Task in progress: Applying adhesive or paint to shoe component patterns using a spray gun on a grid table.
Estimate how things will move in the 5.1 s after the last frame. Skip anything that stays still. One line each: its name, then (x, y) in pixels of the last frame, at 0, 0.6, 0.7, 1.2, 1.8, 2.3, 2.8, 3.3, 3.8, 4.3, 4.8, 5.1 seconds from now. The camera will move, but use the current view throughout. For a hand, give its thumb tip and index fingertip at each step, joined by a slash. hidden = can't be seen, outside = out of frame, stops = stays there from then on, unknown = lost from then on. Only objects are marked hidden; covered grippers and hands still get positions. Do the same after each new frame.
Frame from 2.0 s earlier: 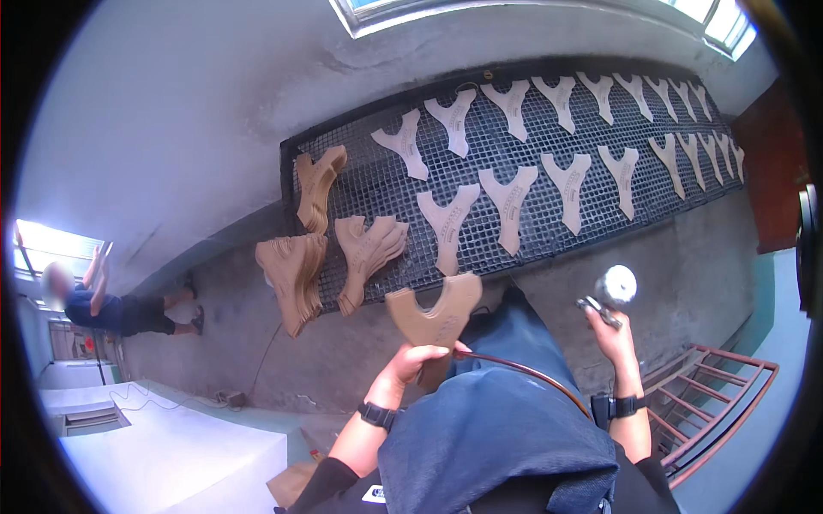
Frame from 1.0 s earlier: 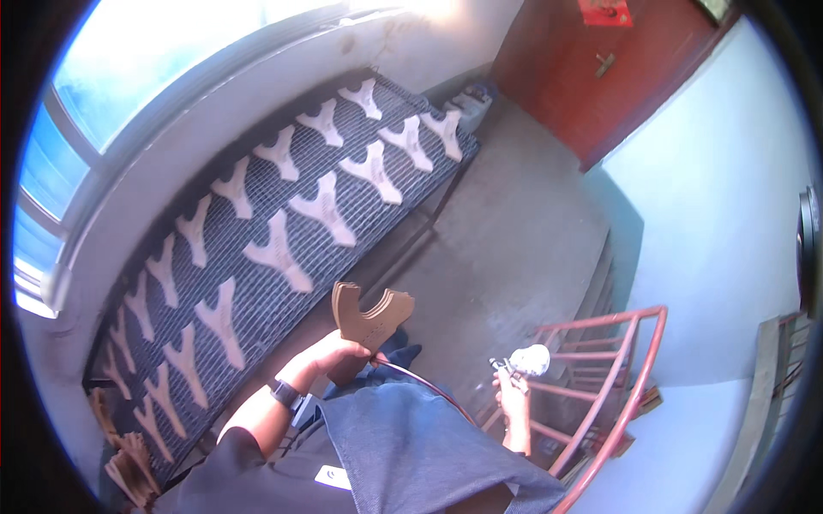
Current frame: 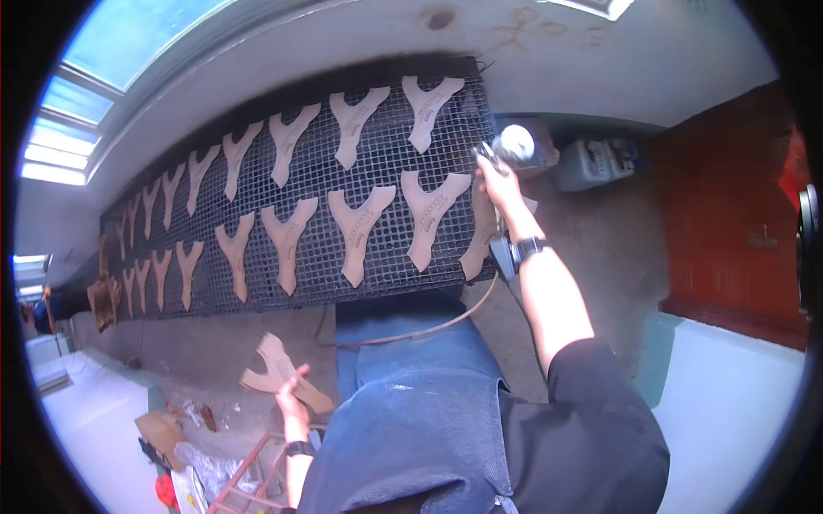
metal spray gun with white cup: (502, 152) (480, 140) stops
small stack of brown Y-shaped pieces: (280, 374) (383, 435) (380, 434) (397, 437) (434, 448) (381, 461) (359, 466) (300, 461) (294, 450) (214, 442) (217, 436) (192, 428)
tan Y-shaped shoe piece: (484, 231) (486, 241) (485, 235) (442, 218) (363, 233) (283, 241) (233, 252) (184, 270) (149, 276) (129, 288) (129, 292) hidden
tan Y-shaped shoe piece: (356, 229) (356, 229) (356, 229) (356, 229) (357, 203) hidden hidden hidden hidden hidden hidden hidden
tan Y-shaped shoe piece: (235, 253) (235, 253) (235, 253) (235, 253) (235, 253) (235, 253) (264, 247) hidden hidden hidden hidden hidden
thin brown air hose: (431, 330) (411, 333) (411, 333) (411, 333) (411, 333) (411, 333) hidden hidden hidden hidden hidden hidden
left hand: (294, 381)/(303, 369) (401, 439)/(408, 426) (397, 438)/(405, 425) (415, 436)/(420, 422) (461, 438)/(458, 437) (397, 453)/(398, 448) (373, 456)/(374, 450) (307, 453)/(308, 445) (298, 439)/(303, 437) (217, 441)/(221, 435) (221, 431)/(226, 429) (194, 421)/(200, 417)
right hand: (479, 162)/(480, 173) (481, 225)/(473, 218) (484, 241)/(477, 237) (431, 230)/(426, 230) (359, 246)/(352, 247) (295, 254)/(285, 254) (247, 263)/(236, 263) (192, 276)/(184, 277) (158, 283)/(151, 282) (139, 292)/(132, 290) (138, 297)/(132, 295) (117, 308)/(111, 305)

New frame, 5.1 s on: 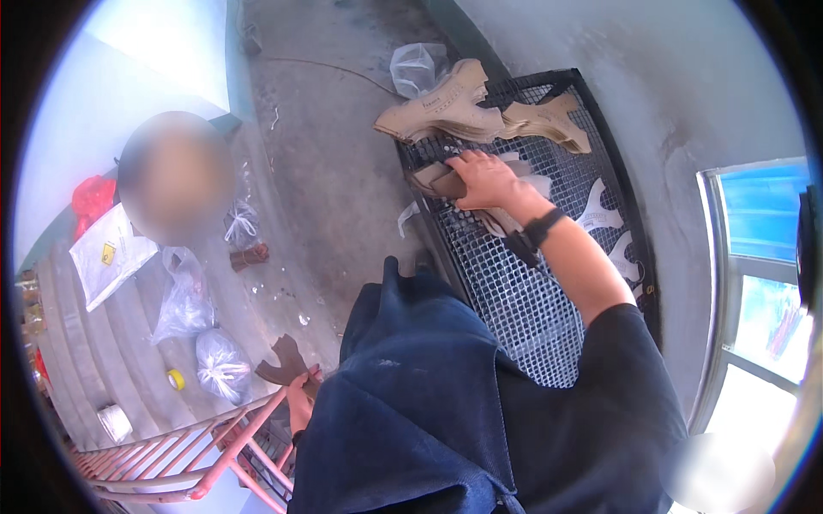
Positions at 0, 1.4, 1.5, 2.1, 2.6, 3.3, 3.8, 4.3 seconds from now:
small stack of brown Y-shaped pieces: (287, 365) (267, 243) (270, 240) (409, 182) (414, 180) (365, 196) (382, 151) (422, 161)
thick bundle of tan Y-shaped pieces: (545, 121) (545, 121) (545, 121) (545, 121) (545, 121) (545, 120) (578, 73) (488, 171)
left hand: (311, 380)/(316, 373) (278, 268)/(286, 265) (282, 266)/(289, 262) (402, 207)/(414, 186) (410, 203)/(420, 196) (366, 223)/(380, 215) (386, 182)/(409, 184) (459, 208)/(490, 204)
right hand: (463, 203)/(455, 161) (429, 204)/(422, 183) (433, 208)/(437, 173) (488, 236)/(520, 198) (484, 228)/(513, 212) (532, 128)/(533, 98) (587, 94)/(587, 55) (497, 280)/(525, 243)

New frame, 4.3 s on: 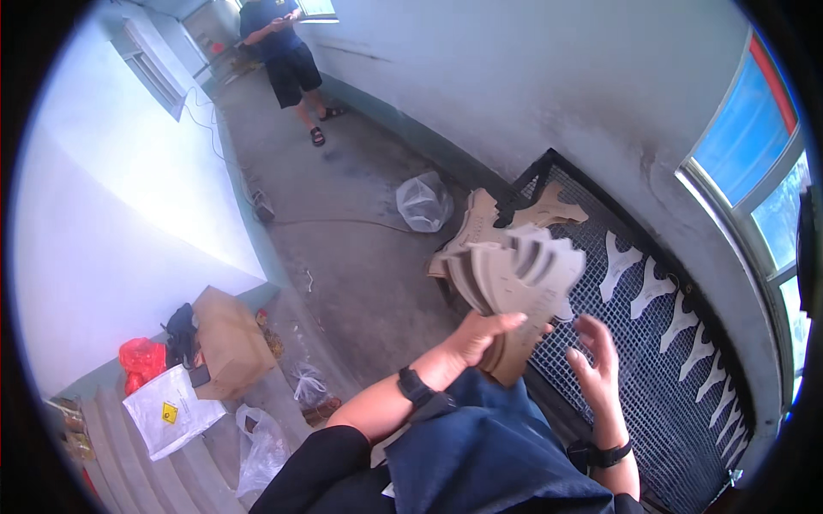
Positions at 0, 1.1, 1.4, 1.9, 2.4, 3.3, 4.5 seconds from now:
small stack of brown Y-shaped pieces: (482, 293) (558, 351) (550, 350) (535, 345) (530, 342) (394, 352) (459, 422)
thick bundle of tan Y-shaped pieces: (530, 280) (591, 374) (582, 375) (571, 374) (581, 368) (624, 382) (661, 429)
left hand: (522, 316)/(540, 302) (568, 377)/(578, 355) (559, 374)/(571, 355) (546, 363)/(556, 355) (539, 350)/(545, 349) (399, 356)/(407, 358) (464, 430)/(463, 424)
right hand: (567, 353)/(575, 318) (588, 385)/(583, 368) (584, 384)/(578, 367) (572, 384)/(569, 366) (584, 382)/(580, 369) (621, 388)/(619, 394) (657, 435)/(658, 435)

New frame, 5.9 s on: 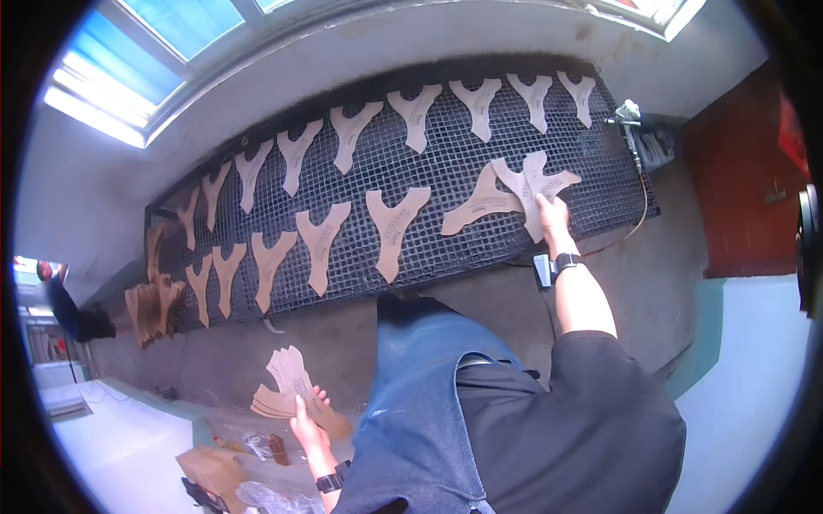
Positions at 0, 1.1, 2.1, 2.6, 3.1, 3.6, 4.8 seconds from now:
small stack of brown Y-shaped pieces: (291, 393) (517, 243) (466, 265) (547, 203) (532, 250) (520, 300) (600, 314)
thick bundle of tan Y-shaped pieces: (534, 188) (511, 183) hidden hidden hidden hidden hidden
tan Y-shaped shoe piece: hidden hidden (579, 181) (577, 181) (574, 181) (583, 182) (614, 169)
tan Y-shaped shoe piece: hidden hidden hidden (600, 179) (629, 169) stops
left hand: (297, 397)/(308, 388) (506, 254)/(508, 237) (474, 278)/(479, 266) (558, 211)/(558, 207) (545, 255)/(534, 252) (535, 302)/(525, 295) (614, 317)/(606, 310)
right hand: (534, 194)/(536, 193) (517, 174)/(503, 171) (593, 190)/(594, 187) (590, 191)/(579, 197) (594, 204)/(590, 177) (574, 216)/(561, 188) (602, 121)/(602, 130)

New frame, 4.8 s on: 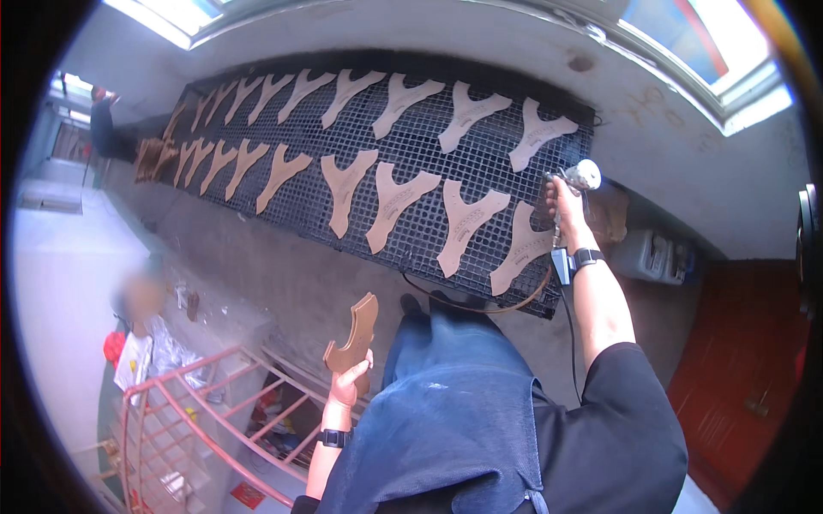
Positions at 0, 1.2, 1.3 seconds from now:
metal spray gun with white cup: (572, 184) (576, 277) (576, 275)
small stack of brown Y-shaped pieces: (354, 344) (354, 284) (355, 282)
thin brown air hose: (508, 308) (396, 337) (398, 337)
left hand: (363, 359)/(371, 349) (352, 301)/(375, 292) (354, 300)/(378, 291)
right hand: (553, 177)/(549, 186) (555, 281)/(559, 282) (554, 280)/(558, 280)

